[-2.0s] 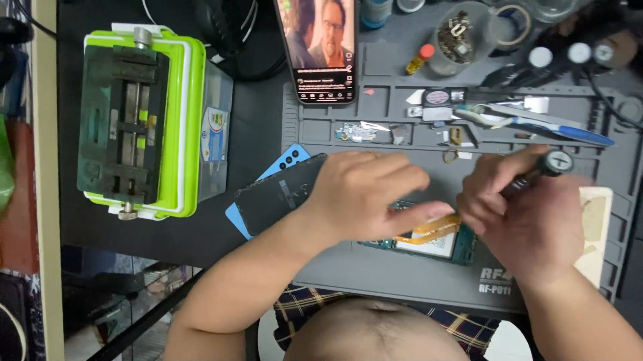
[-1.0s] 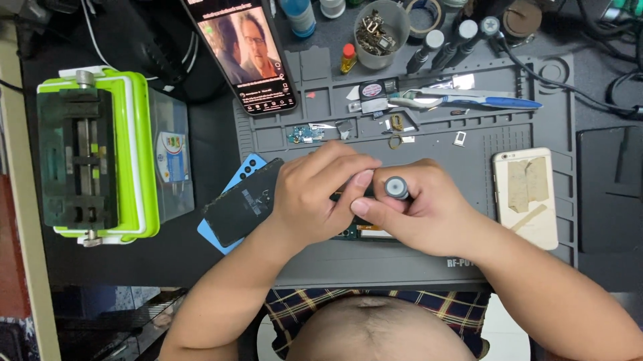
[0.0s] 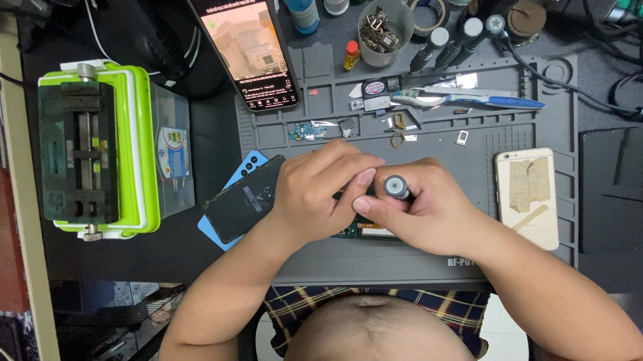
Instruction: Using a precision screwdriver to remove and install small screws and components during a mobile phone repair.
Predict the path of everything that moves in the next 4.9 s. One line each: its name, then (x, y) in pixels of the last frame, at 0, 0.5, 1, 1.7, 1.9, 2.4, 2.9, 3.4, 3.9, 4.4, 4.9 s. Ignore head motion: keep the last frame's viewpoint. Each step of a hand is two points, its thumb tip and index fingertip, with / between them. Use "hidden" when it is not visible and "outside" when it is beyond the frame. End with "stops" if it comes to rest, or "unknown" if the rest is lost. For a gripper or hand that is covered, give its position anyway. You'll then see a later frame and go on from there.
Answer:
black precision screwdriver: (396, 189) (412, 186) (562, 125) (447, 178) (443, 178) (417, 158) (376, 173) (333, 157) (357, 144) (351, 139) (329, 139)
left hand: (364, 167)/(378, 165) (372, 171)/(383, 166) (375, 174)/(382, 173) (372, 178)/(377, 173) (372, 181)/(382, 165) (374, 178)/(380, 139) (372, 190)/(391, 155) (329, 166)/(357, 166) (347, 154)/(354, 168) (341, 151)/(360, 149) (321, 141)/(359, 148)
right hand: (358, 201)/(408, 209) (445, 167)/(411, 211) (577, 113)/(531, 156) (387, 164)/(440, 191) (386, 168)/(429, 190) (424, 162)/(380, 153) (387, 181)/(368, 160) (370, 183)/(355, 160) (371, 156)/(364, 157) (369, 160)/(358, 153) (364, 165)/(354, 164)

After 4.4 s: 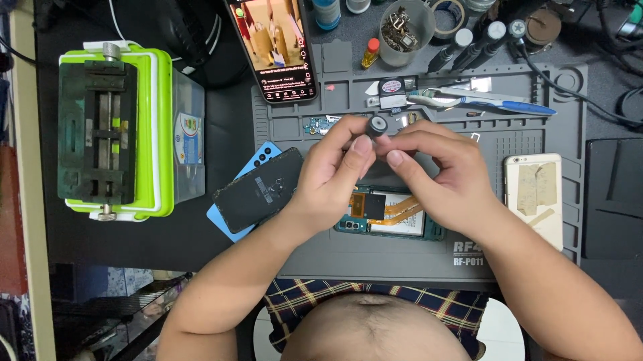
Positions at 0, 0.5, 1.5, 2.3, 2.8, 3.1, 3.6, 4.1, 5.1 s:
black precision screwdriver: (375, 131) (352, 130) (390, 143) (360, 131) (354, 129) (344, 124) (366, 130) (403, 163) (385, 148)
left hand: (365, 142)/(381, 142) (346, 131)/(380, 141) (371, 145)/(391, 156) (352, 138)/(375, 140) (348, 133)/(362, 155) (342, 131)/(355, 154) (357, 137)/(375, 157) (395, 165)/(406, 151) (388, 157)/(398, 148)
right hand: (390, 154)/(379, 147) (385, 158)/(374, 157) (385, 158)/(387, 167) (381, 160)/(372, 159) (381, 161)/(370, 162) (380, 161)/(373, 161) (381, 160)/(370, 154) (391, 164)/(379, 123) (381, 177)/(378, 166)

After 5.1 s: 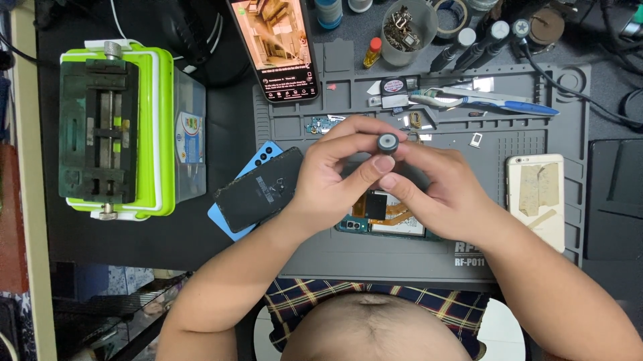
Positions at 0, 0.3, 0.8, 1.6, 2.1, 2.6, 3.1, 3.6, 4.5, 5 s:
black precision screwdriver: (387, 148) (386, 148) (384, 152) (377, 155) stops
left hand: (390, 157)/(400, 148) (390, 157)/(396, 146) (393, 168)/(393, 141) (387, 164)/(390, 138) (386, 162)/(387, 138) (386, 161)/(388, 141) stops

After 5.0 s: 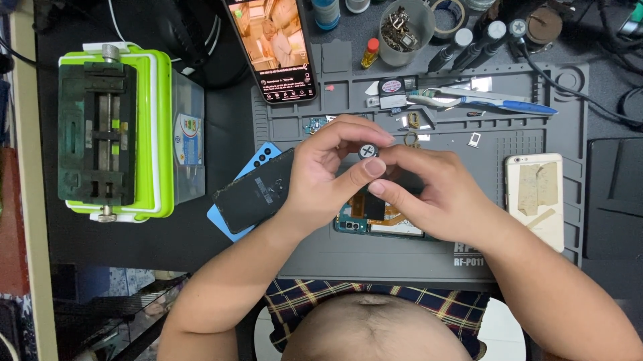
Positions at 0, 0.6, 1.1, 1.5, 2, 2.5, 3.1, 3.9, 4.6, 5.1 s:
left hand: (381, 161)/(383, 144) (380, 159)/(384, 144) (380, 158)/(384, 143) (379, 158)/(382, 139) (379, 157)/(379, 140) (377, 156)/(379, 140) (371, 148)/(387, 135) (379, 155)/(383, 140) stops
right hand: (374, 186)/(370, 167) (374, 186)/(369, 168) (373, 185)/(369, 169) (374, 186)/(370, 167) (375, 186)/(369, 166) (375, 186)/(370, 168) (379, 183)/(379, 169) (378, 182)/(372, 166) (382, 180)/(374, 166) (389, 178)/(377, 171)

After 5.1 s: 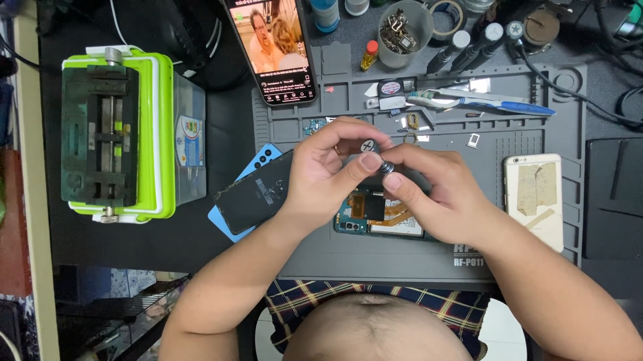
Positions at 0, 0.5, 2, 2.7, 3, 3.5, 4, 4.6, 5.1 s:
black precision screwdriver: (379, 158) (384, 157) (377, 157) (379, 155) (381, 154) (378, 156) (386, 155) (510, 150) (517, 156)
left hand: (378, 157)/(381, 140) (375, 156)/(379, 138) (381, 158)/(387, 140) (379, 159)/(390, 139) (378, 160)/(379, 138) (380, 157)/(385, 141) (380, 157)/(395, 137) (372, 145)/(387, 131) (372, 145)/(385, 135)
right hand: (388, 179)/(377, 171) (393, 177)/(381, 171) (386, 176)/(378, 168) (387, 177)/(382, 163) (387, 174)/(383, 161) (385, 176)/(380, 165) (401, 166)/(384, 168) (573, 128)/(498, 179) (472, 139)/(490, 174)

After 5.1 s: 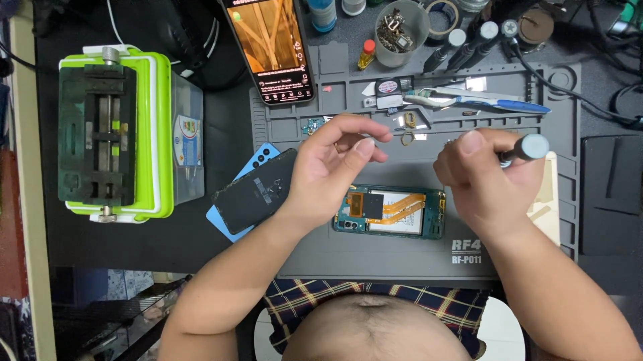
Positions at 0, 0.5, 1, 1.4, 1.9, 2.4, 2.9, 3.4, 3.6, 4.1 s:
black precision screwdriver: (513, 153) (499, 142) (472, 131) (509, 144) (511, 144) (508, 147) (482, 158) (462, 146) (457, 151) (431, 151)
left hand: (370, 143)/(383, 133) (373, 145)/(386, 138) (375, 146)/(387, 139) (377, 146)/(390, 139) (376, 146)/(389, 140) (376, 146)/(389, 140) (377, 148)/(389, 143) (382, 150)/(394, 147) (384, 150)/(394, 147) (386, 160)/(387, 130)
right hand: (469, 136)/(487, 171) (464, 129)/(475, 165) (482, 129)/(452, 160) (571, 117)/(492, 172) (571, 123)/(496, 173) (470, 128)/(480, 167) (441, 139)/(462, 177) (436, 149)/(430, 162) (467, 146)/(420, 160) (441, 148)/(416, 165)

